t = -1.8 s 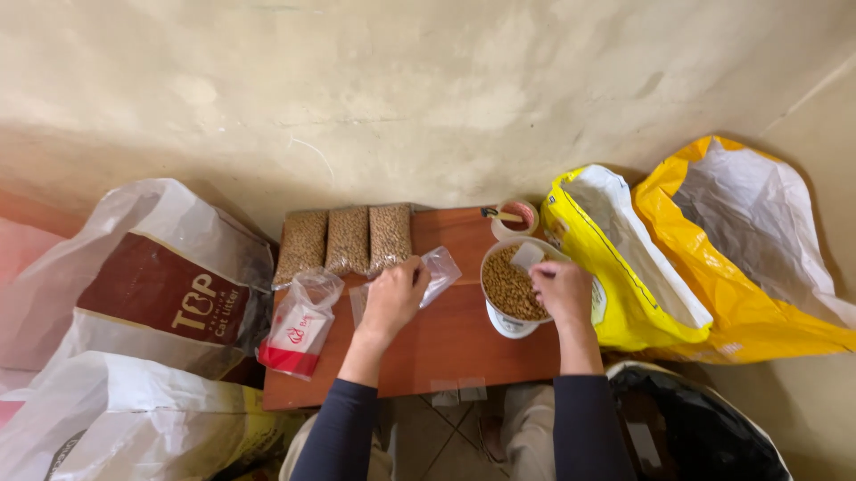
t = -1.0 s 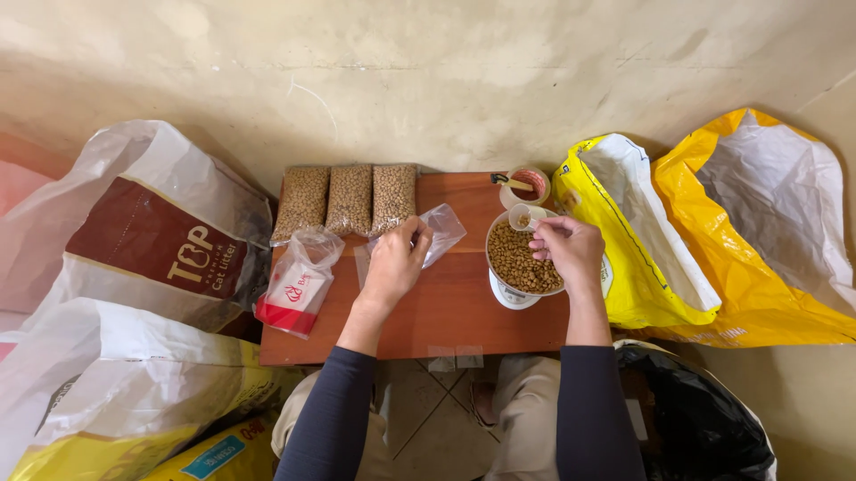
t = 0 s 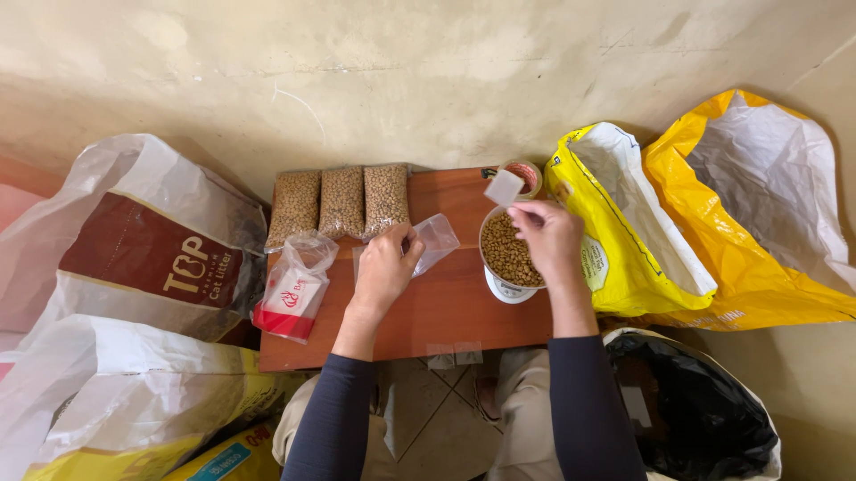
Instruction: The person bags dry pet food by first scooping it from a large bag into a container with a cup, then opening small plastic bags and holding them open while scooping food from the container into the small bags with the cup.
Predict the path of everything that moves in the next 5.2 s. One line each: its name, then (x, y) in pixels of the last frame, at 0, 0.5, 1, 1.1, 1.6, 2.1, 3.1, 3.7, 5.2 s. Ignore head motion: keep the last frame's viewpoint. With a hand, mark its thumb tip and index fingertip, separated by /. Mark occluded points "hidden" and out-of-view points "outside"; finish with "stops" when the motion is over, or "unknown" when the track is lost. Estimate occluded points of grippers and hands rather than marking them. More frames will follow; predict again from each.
small clear plastic scoop cup: (504, 187) (538, 214) (531, 220) (519, 215) (435, 208) (487, 186) (526, 213) (514, 223) (520, 234)
small clear plastic bag: (431, 240) (435, 246) (432, 245) (430, 244) (423, 247) (397, 235) (434, 264) (426, 253) (423, 237)
left hand: (419, 243)/(413, 250) (419, 246)/(413, 252) (416, 243)/(410, 250) (415, 243)/(409, 248) (408, 241)/(404, 246) (380, 230)/(381, 230) (416, 258)/(425, 262) (409, 262)/(413, 238) (411, 236)/(407, 252)
right hand: (515, 215)/(513, 206) (557, 233)/(555, 225) (539, 229)/(537, 224) (534, 223)/(532, 218) (455, 235)/(450, 226) (499, 216)/(497, 207) (543, 236)/(541, 224) (524, 229)/(523, 225) (509, 246)/(523, 249)

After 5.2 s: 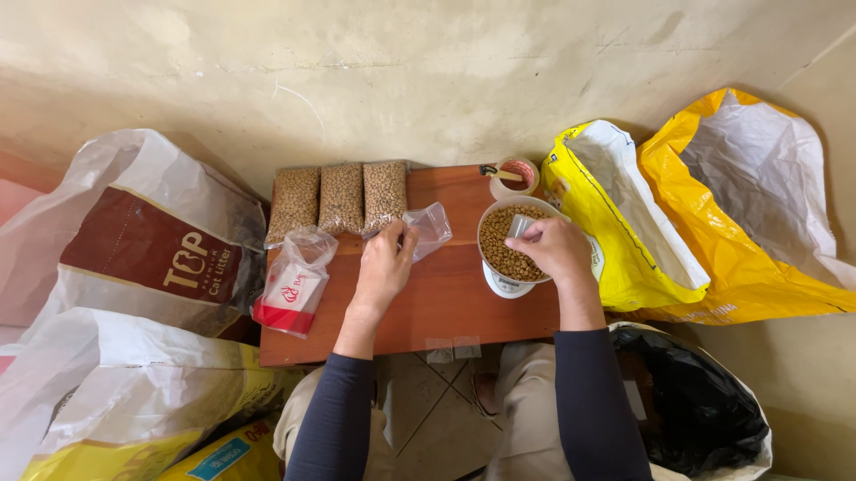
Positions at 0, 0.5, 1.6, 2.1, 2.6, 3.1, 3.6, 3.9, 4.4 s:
small clear plastic scoop cup: (522, 227) (523, 213) (523, 213) (534, 215) (553, 219) (530, 227) (449, 196) (439, 193) (543, 205)
right hand: (510, 239)/(524, 242) (469, 193)/(479, 180) (527, 165)/(539, 164) (535, 196)/(536, 201) (559, 232)/(558, 228) (537, 228)/(536, 227) (458, 222)/(458, 217) (451, 222)/(449, 216) (544, 220)/(542, 214)

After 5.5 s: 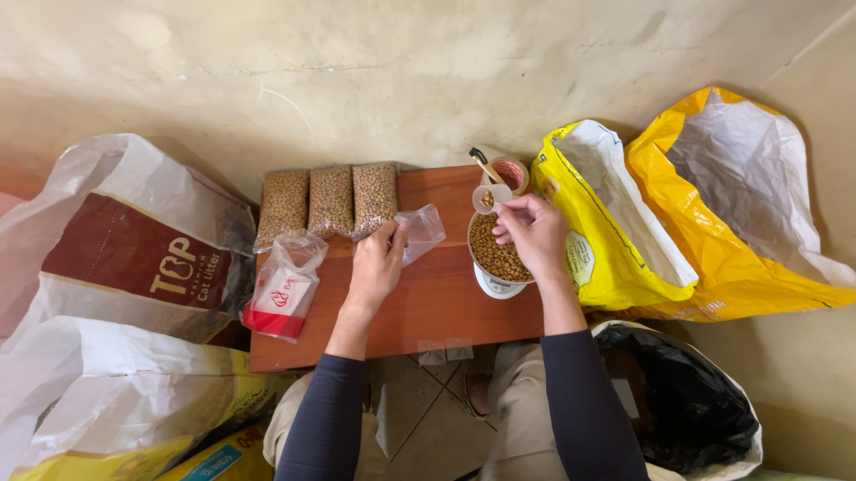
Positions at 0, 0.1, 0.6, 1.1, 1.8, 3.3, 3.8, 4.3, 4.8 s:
small clear plastic scoop cup: (491, 199) (474, 197) (430, 201) (515, 215) (500, 219) (503, 189) (542, 214) (535, 228) (496, 205)
right hand: (500, 212)/(502, 209) (483, 214)/(484, 210) (443, 230)/(442, 223) (518, 225)/(518, 221) (507, 242)/(504, 236) (514, 209)/(514, 205) (562, 229)/(561, 222) (544, 238)/(542, 236) (517, 202)/(518, 207)

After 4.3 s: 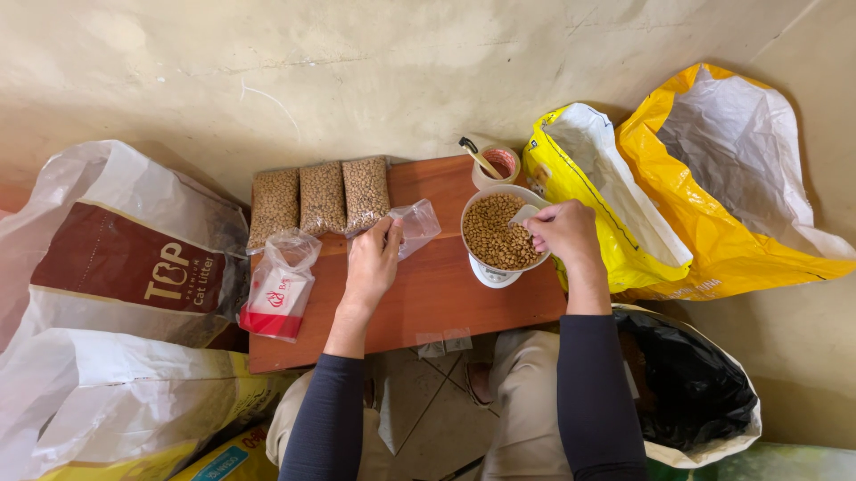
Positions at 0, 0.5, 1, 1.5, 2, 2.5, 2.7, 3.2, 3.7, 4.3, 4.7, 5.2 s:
small clear plastic scoop cup: (524, 216) (484, 195) (400, 192) (495, 194) (490, 207) (485, 211) (482, 235) (485, 213) (489, 201) (509, 197) (510, 194) (431, 189)
small clear plastic bag: (416, 226) (405, 219) (398, 231) (402, 224) (401, 224) (403, 225) (403, 225) (405, 225) (406, 225) (407, 224) (403, 229) (398, 230)
left hand: (400, 222)/(401, 243) (385, 213)/(389, 238) (382, 214)/(385, 238) (382, 217)/(385, 241) (382, 216)/(386, 239) (383, 217)/(387, 242) (385, 216)/(387, 241) (388, 218)/(390, 242) (387, 217)/(389, 242) (389, 220)/(392, 242) (384, 223)/(386, 245) (379, 220)/(383, 242)
right hand: (533, 226)/(532, 225) (504, 191)/(506, 196) (417, 219)/(416, 210) (499, 205)/(501, 202) (502, 223)/(501, 218) (511, 222)/(505, 211) (510, 241)/(503, 232) (512, 226)/(507, 214) (514, 214)/(508, 204) (522, 219)/(518, 212) (521, 203)/(520, 198) (449, 217)/(445, 209)

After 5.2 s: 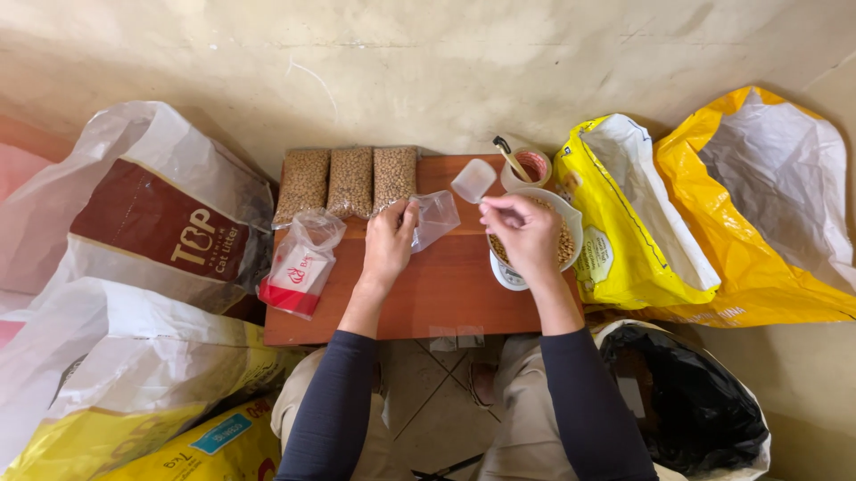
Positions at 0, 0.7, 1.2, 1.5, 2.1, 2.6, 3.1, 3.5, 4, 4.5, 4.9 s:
small clear plastic scoop cup: (473, 180) (538, 189) (542, 206) (536, 208) (487, 178) (452, 183) (514, 175) (537, 200) (542, 217) (516, 199) (461, 186)
right hand: (488, 211)/(486, 202) (544, 209)/(543, 205) (545, 229)/(543, 221) (545, 218)/(543, 213) (497, 201)/(496, 196) (472, 214)/(467, 205) (524, 202)/(522, 194) (551, 221)/(548, 212) (543, 234)/(542, 228) (532, 207)/(531, 203) (471, 216)/(470, 210)

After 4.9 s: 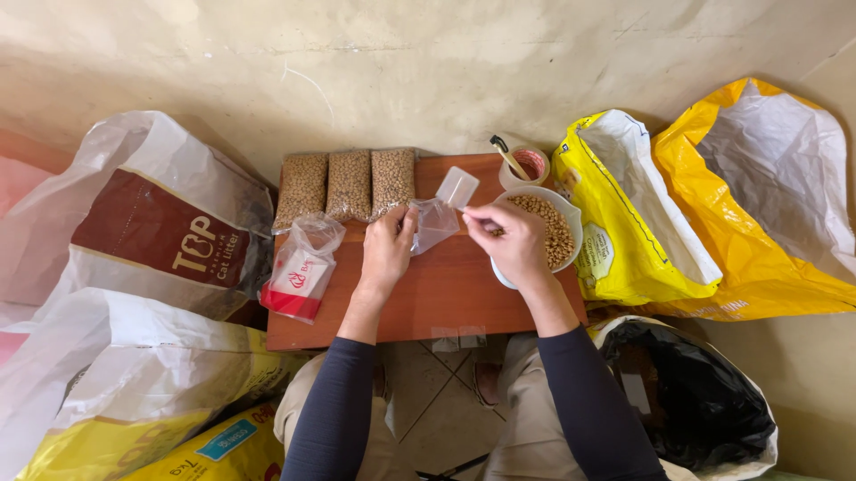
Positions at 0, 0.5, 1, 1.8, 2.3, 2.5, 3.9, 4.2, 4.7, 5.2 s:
small clear plastic scoop cup: (456, 187) (521, 187) (522, 197) (517, 206) (460, 184) (440, 192) (562, 217) (536, 229) (505, 193) (441, 190)
right hand: (467, 217)/(465, 211) (523, 201)/(520, 198) (526, 219)/(523, 210) (528, 209)/(527, 206) (471, 215)/(468, 208) (457, 221)/(452, 215) (567, 237)/(566, 234) (537, 244)/(538, 241) (516, 207)/(515, 203) (452, 220)/(450, 215)

